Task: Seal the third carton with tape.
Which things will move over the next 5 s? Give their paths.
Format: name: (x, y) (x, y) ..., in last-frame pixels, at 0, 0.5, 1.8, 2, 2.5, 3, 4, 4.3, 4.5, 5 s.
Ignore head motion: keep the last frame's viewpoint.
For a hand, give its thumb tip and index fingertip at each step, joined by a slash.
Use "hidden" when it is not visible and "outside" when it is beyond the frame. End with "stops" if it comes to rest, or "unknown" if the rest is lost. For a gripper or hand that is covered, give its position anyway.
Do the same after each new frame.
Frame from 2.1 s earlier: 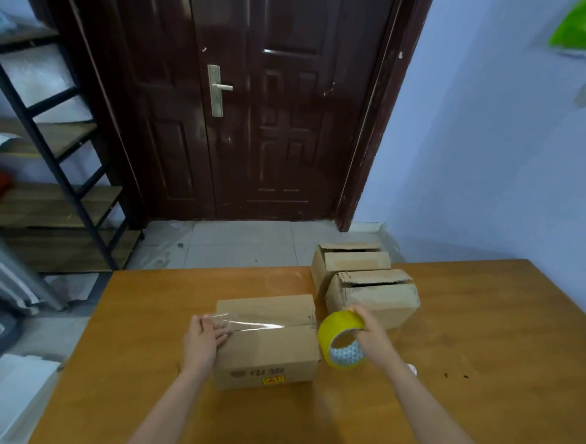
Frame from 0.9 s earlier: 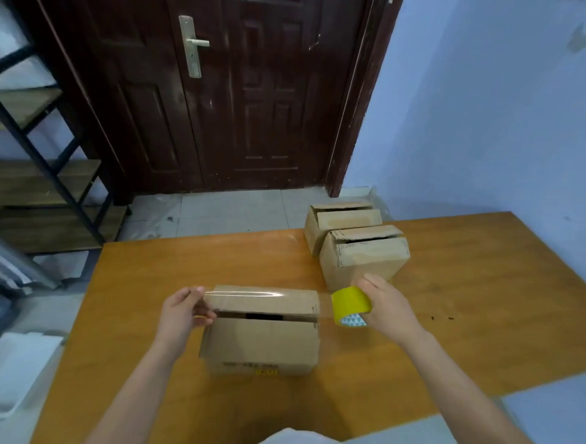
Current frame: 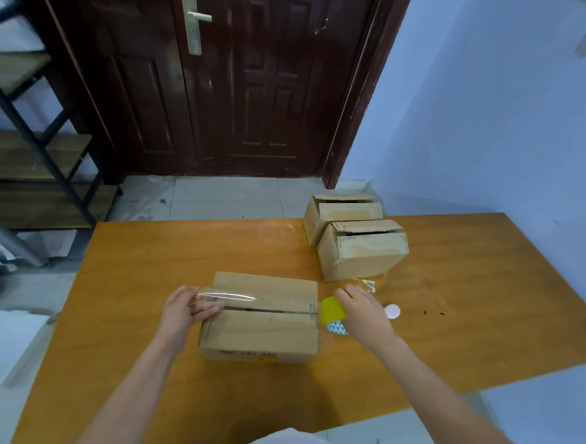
brown cardboard carton with yellow label: (261, 317) (260, 317) (266, 308) (265, 304) (271, 303) (274, 303) (278, 302) (279, 301) (286, 302) (287, 302)
yellow packing tape roll: (335, 315) (333, 317) (326, 318) (334, 322) (332, 334) (341, 334) (353, 341) (352, 340) (358, 339) (352, 343)
small pink oval cutter: (392, 311) (392, 311) (392, 311) (392, 311) (392, 311) (392, 311) (351, 312) (340, 311) (349, 293) (367, 315)
left hand: (197, 286)/(195, 293) (193, 283)/(194, 303) (238, 273)/(215, 257) (242, 267)/(221, 252) (242, 267)/(222, 253) (353, 345)/(303, 313) (354, 339)/(300, 308) (354, 339)/(301, 304) (355, 334)/(308, 302) (354, 333)/(308, 301)
right hand: (358, 336)/(339, 310) (357, 330)/(338, 308) (329, 330)/(329, 304) (334, 336)/(335, 309) (333, 342)/(335, 321) (341, 351)/(340, 323) (344, 320)/(342, 307) (333, 317)/(331, 303) (342, 296)/(345, 290) (330, 321)/(325, 314)

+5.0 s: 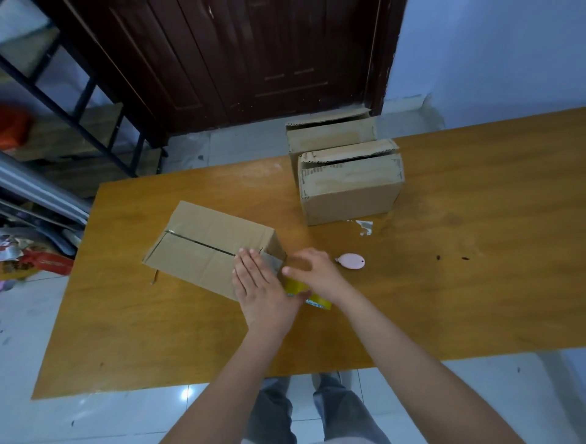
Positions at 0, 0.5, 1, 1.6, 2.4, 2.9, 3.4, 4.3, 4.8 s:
brown cardboard carton with yellow label: (214, 251) (213, 255) (212, 256) (203, 280) (183, 276) (183, 276) (183, 276) (183, 276) (203, 277)
yellow packing tape roll: (308, 294) (305, 295) (311, 298) (307, 269) (273, 258) (204, 230) (250, 322) (255, 333) (257, 331)
left hand: (311, 283)/(244, 249) (267, 271)/(245, 265) (266, 264)/(243, 228) (273, 252)/(248, 226) (264, 212)/(259, 227) (250, 183)/(242, 195) (245, 197)/(243, 209) (248, 201)/(249, 218) (256, 221)/(254, 226)
right hand: (282, 270)/(286, 261) (286, 279)/(289, 276) (301, 282)/(303, 279) (305, 259)/(307, 256) (277, 220)/(271, 215) (199, 231)/(214, 238) (242, 291)/(265, 321) (254, 306)/(263, 333) (257, 305)/(263, 330)

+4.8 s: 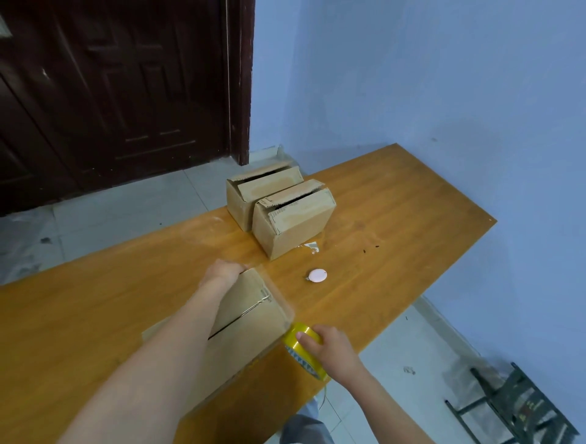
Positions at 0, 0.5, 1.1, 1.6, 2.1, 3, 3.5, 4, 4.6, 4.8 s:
brown cardboard carton with yellow label: (222, 339) (221, 332) (206, 307) (213, 305) (214, 305) (213, 305) (214, 305) (214, 304) (216, 301) (218, 300)
yellow packing tape roll: (306, 352) (299, 338) (284, 316) (277, 328) (285, 327) (288, 323) (288, 322) (290, 325) (288, 322) (285, 320)
small pink oval cutter: (318, 276) (318, 276) (318, 276) (318, 276) (318, 276) (286, 302) (311, 282) (317, 286) stops
left hand: (243, 268)/(238, 274) (228, 257)/(226, 260) (259, 316)/(254, 285) (266, 311)/(246, 288) (289, 339)/(250, 284) (293, 333)/(251, 283) (293, 329)/(249, 282) (293, 327)/(250, 283) (269, 291)/(251, 278) (271, 286)/(252, 277)
right hand: (295, 331)/(310, 348) (290, 321)/(298, 338) (284, 319)/(286, 320) (265, 318)/(274, 329) (273, 313)/(272, 324) (291, 308)/(282, 296) (312, 284)/(314, 281) (267, 319)/(268, 311) (268, 317)/(272, 310) (271, 316)/(273, 310)

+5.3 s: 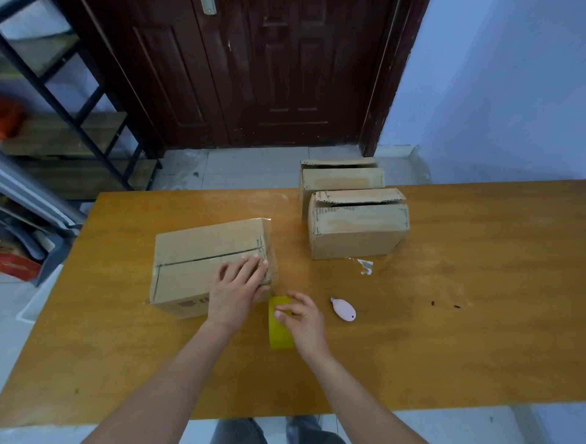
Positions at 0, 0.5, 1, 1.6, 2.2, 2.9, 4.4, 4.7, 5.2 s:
brown cardboard carton with yellow label: (210, 267) (193, 269) (195, 267) (195, 269) (191, 266) (193, 267) (184, 245) (166, 261) (186, 267)
yellow packing tape roll: (281, 322) (288, 318) (286, 317) (284, 317) (287, 314) (288, 314) (275, 313) (269, 311) (259, 291)
left hand: (269, 280)/(261, 260) (238, 262)/(235, 241) (255, 238)/(250, 228) (267, 235)/(259, 242) (235, 299)/(244, 295) (246, 290)/(250, 289) (179, 299)/(184, 300) (139, 268)/(148, 265) (193, 290)/(188, 234)
right hand: (272, 309)/(271, 306) (284, 299)/(284, 296) (280, 301)/(279, 297) (280, 299)/(279, 296) (279, 294)/(279, 290) (281, 292)/(281, 289) (266, 291)/(259, 290) (259, 287)/(255, 289) (256, 269)/(254, 267)

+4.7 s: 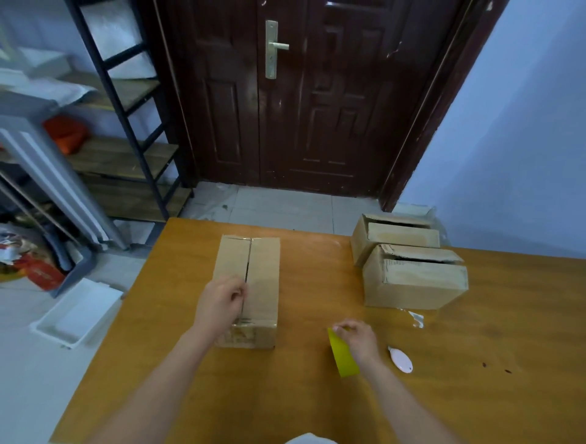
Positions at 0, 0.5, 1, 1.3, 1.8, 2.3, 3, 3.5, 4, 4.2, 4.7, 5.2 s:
brown cardboard carton with yellow label: (247, 290) (259, 298) (260, 310) stops
yellow packing tape roll: (343, 352) (340, 330) (339, 299) (347, 298) (350, 279) (342, 243) (334, 333) (333, 363) (327, 368) (327, 367) (323, 367) (313, 357)
left hand: (234, 294)/(247, 293) (276, 322)/(274, 268) (334, 270)/(328, 256) (346, 267)/(334, 267) (345, 232)/(337, 237) (336, 240)/(348, 245) (308, 233)/(300, 242) (300, 245)/(295, 253) (302, 244)/(296, 252) (302, 243)/(296, 252) (301, 246)/(294, 255) (293, 262)/(291, 268)
right hand: (331, 327)/(331, 328) (336, 309)/(337, 307) (334, 273)/(333, 269) (339, 265)/(337, 261) (343, 239)/(373, 224) (346, 237)/(342, 238) (327, 318)/(341, 338) (321, 332)/(330, 353) (318, 337)/(319, 353) (319, 337)/(320, 348) (315, 339)/(316, 356) (307, 333)/(310, 346)

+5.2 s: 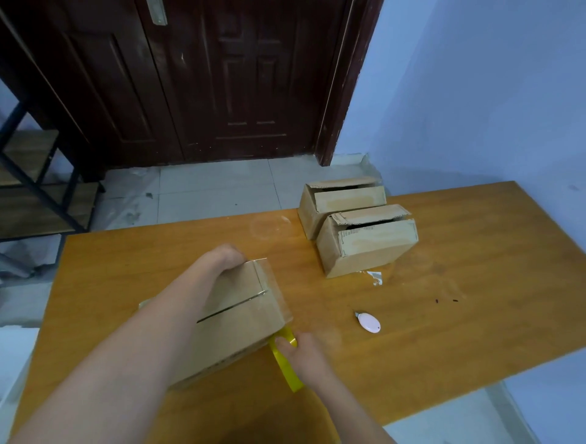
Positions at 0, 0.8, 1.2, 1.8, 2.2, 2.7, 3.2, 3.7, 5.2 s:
brown cardboard carton with yellow label: (216, 320) (218, 315) (222, 317) (220, 319) (224, 325) (228, 338) (226, 335) (225, 333) (219, 332)
yellow packing tape roll: (287, 360) (290, 341) (305, 336) (308, 347) (317, 347) (323, 350) (327, 346) (327, 347) (320, 354)
small pink oval cutter: (368, 322) (368, 322) (368, 322) (368, 322) (368, 322) (368, 322) (369, 321) (319, 312) (353, 313)
left hand: (242, 259)/(241, 264) (253, 267)/(253, 263) (289, 315)/(276, 292) (275, 311)/(272, 290) (270, 306)/(273, 281) (314, 321)/(274, 286) (322, 333)/(270, 285) (323, 333)/(271, 285) (287, 306)/(271, 296)
right hand: (276, 336)/(281, 348) (279, 335)/(280, 334) (298, 323)/(308, 335) (297, 331)/(302, 343) (314, 337)/(334, 349) (315, 329)/(330, 346) (366, 325)/(378, 307) (320, 319)/(314, 307) (298, 328)/(298, 329)

